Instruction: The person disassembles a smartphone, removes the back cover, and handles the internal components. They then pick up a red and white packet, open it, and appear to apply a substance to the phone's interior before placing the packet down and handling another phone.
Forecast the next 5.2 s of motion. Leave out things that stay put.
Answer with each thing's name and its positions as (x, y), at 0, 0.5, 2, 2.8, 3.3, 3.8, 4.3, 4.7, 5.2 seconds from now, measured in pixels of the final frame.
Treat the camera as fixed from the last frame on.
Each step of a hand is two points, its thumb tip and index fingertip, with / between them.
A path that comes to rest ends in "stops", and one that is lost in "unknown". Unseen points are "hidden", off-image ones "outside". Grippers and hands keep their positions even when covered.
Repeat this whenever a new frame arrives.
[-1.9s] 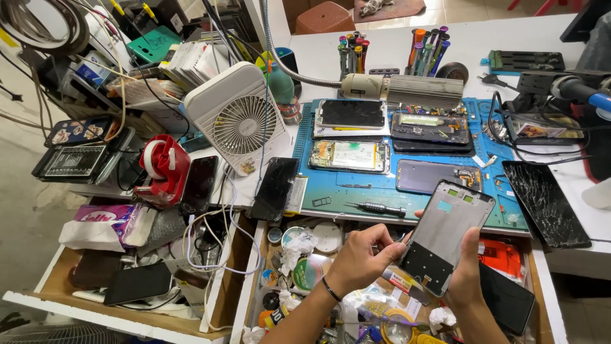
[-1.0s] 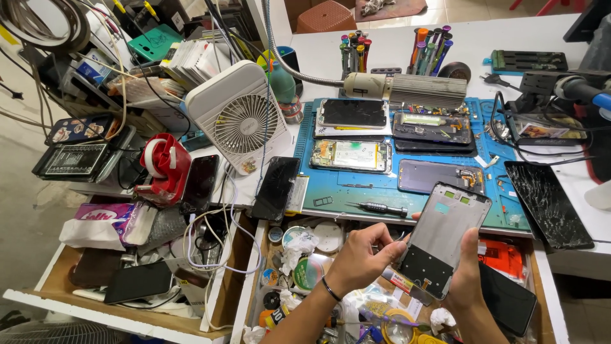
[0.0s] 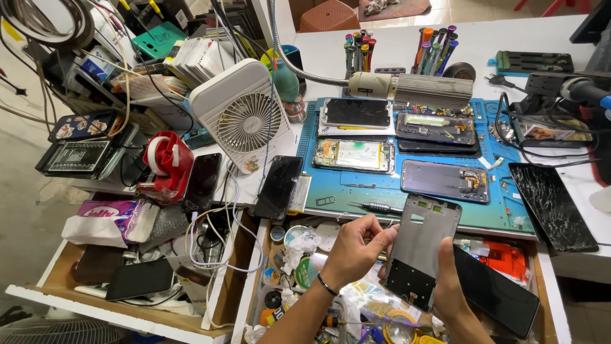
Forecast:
phone screen panel with grey metal back: (422, 250) (411, 256) (424, 248) (434, 244) (422, 249) (449, 237) (438, 243) (418, 254) (431, 246)
left hand: (394, 230)/(378, 246) (385, 223)/(376, 237) (398, 232)/(382, 248) (396, 231)/(380, 243) (394, 228)/(378, 240) (393, 235)/(398, 231) (406, 244)/(397, 253) (377, 218)/(372, 226) (401, 238)/(399, 241)
right hand: (446, 238)/(392, 233) (432, 242)/(384, 243) (447, 231)/(398, 232) (462, 228)/(405, 224) (445, 232)/(396, 235) (480, 225)/(422, 215) (468, 234)/(411, 220) (445, 238)/(389, 235) (457, 234)/(402, 224)

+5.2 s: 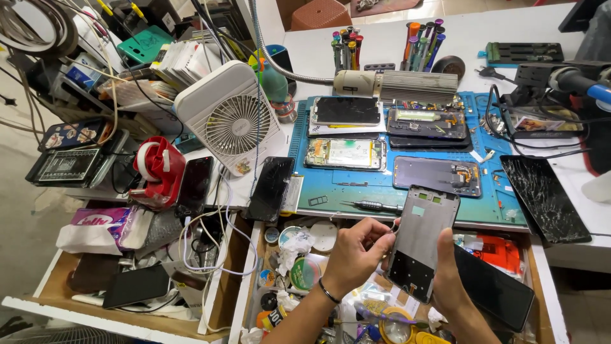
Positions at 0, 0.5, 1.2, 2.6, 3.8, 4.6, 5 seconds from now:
phone screen panel with grey metal back: (423, 243) (415, 245) (404, 251) (411, 250) (431, 236) (431, 239) (402, 255)
left hand: (393, 236)/(391, 239) (392, 233)/(388, 239) (383, 227)/(378, 239) (367, 219)/(361, 228) (393, 246)/(379, 254) (393, 243)/(380, 253) (372, 223)/(362, 236)
right hand: (448, 230)/(394, 221) (438, 233)/(398, 228) (423, 237)/(408, 235) (434, 224)/(377, 238) (466, 216)/(403, 217) (466, 222)/(403, 218) (425, 234)/(378, 232)

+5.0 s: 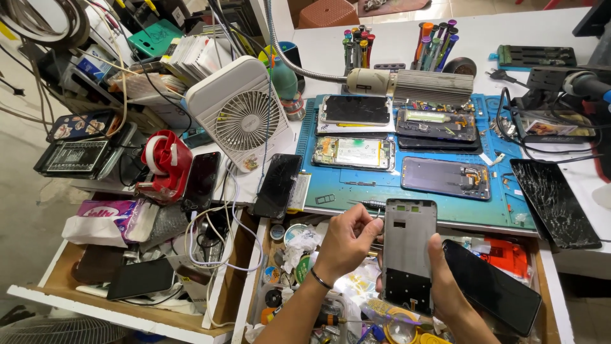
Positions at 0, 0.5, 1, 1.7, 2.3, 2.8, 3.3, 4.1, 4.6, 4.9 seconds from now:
phone screen panel with grey metal back: (410, 255) (422, 262) (422, 266) (401, 290) (410, 252) (414, 252) (414, 250) (408, 253) (404, 257) (403, 263)
left hand: (381, 222)/(370, 234) (371, 222)/(356, 232) (368, 229)/(354, 236) (366, 232)/(352, 237) (369, 222)/(386, 221) (370, 230)/(381, 231) (373, 232)/(384, 218) (388, 250)/(396, 222) (377, 231)/(381, 222) (374, 235)/(379, 232)
right hand: (435, 235)/(385, 231) (435, 226)/(383, 254) (430, 227)/(387, 246) (398, 254)/(379, 287) (394, 273)/(405, 222) (392, 270)/(412, 220) (392, 270)/(410, 220) (387, 274)/(403, 221) (391, 278)/(378, 238) (402, 290)/(375, 243)

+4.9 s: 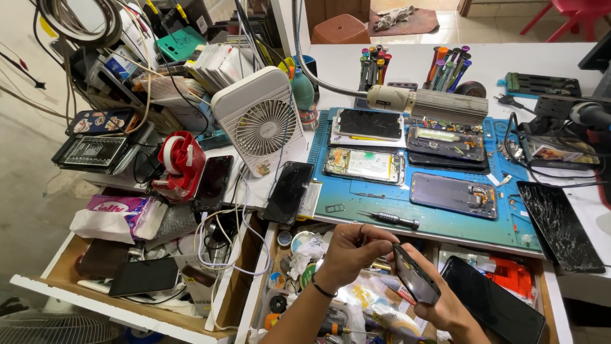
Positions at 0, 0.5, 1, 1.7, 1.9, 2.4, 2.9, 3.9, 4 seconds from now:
left hand: (389, 244)/(394, 241) (386, 256)/(392, 252) (392, 252)/(397, 251) (391, 251)/(394, 242) (389, 251)/(394, 246) (383, 242)/(388, 239) (385, 235)/(387, 233) (385, 229)/(386, 231) (386, 230)/(387, 229)
right hand: (415, 299)/(386, 253) (410, 307)/(385, 258) (407, 303)/(384, 256) (407, 298)/(380, 257) (411, 300)/(380, 256) (415, 296)/(386, 251) (416, 284)/(381, 264) (419, 274)/(380, 265) (420, 273)/(382, 265)

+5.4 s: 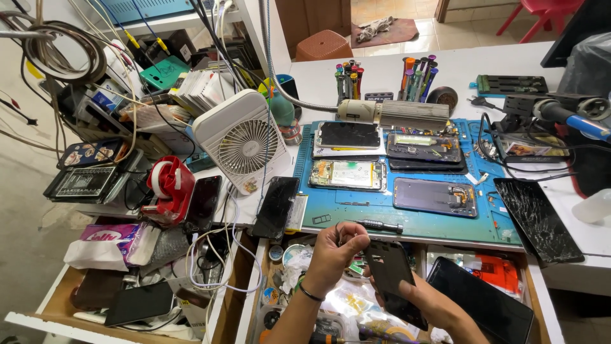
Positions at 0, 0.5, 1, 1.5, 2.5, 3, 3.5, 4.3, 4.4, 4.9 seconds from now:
phone screen panel with grey metal back: (395, 282) (397, 278) (393, 279) (409, 275) (462, 241) (455, 249) (419, 256) (412, 229) (418, 232) (428, 249)
left hand: (369, 238)/(366, 240) (365, 233)/(365, 236) (366, 233)/(368, 233) (357, 229)/(362, 242) (392, 256)/(378, 271) (388, 254)/(394, 237) (383, 250)/(424, 263) (409, 283)/(399, 228) (411, 282)/(395, 224) (385, 253)/(392, 228)
right hand: (398, 280)/(367, 276) (412, 270)/(367, 273) (397, 274)/(367, 273) (383, 291)/(393, 246) (481, 250)/(436, 225) (419, 255)/(437, 229) (419, 241)/(417, 232) (446, 244)/(479, 198) (448, 273)/(418, 213) (419, 261)/(396, 238)

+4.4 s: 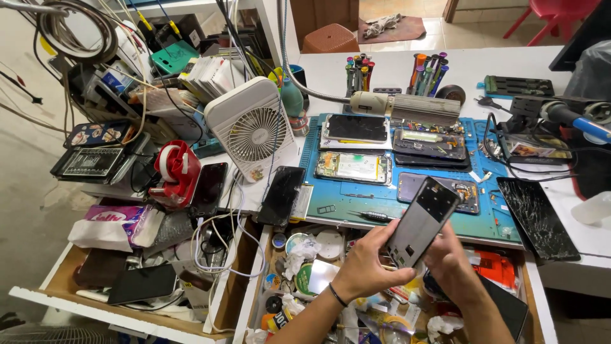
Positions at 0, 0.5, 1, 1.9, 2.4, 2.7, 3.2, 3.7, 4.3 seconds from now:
phone screen panel with grey metal back: (421, 224) (430, 240) (421, 247) (422, 243) (427, 241) (435, 236) (424, 241) (422, 243) (481, 231)
left hand: (413, 271)/(398, 216) (388, 243)/(395, 219) (399, 256)/(393, 209) (404, 266)/(392, 212) (405, 253)/(383, 210) (421, 285)/(406, 253) (418, 264)/(405, 227) (397, 253)/(388, 208) (358, 206)/(363, 198)
right hand: (450, 262)/(421, 206) (421, 251)/(399, 229) (415, 257)/(391, 236) (418, 247)/(389, 253) (418, 246)/(399, 231) (404, 248)/(403, 224) (435, 246)/(408, 225) (434, 249)/(396, 229) (509, 234)/(463, 209)

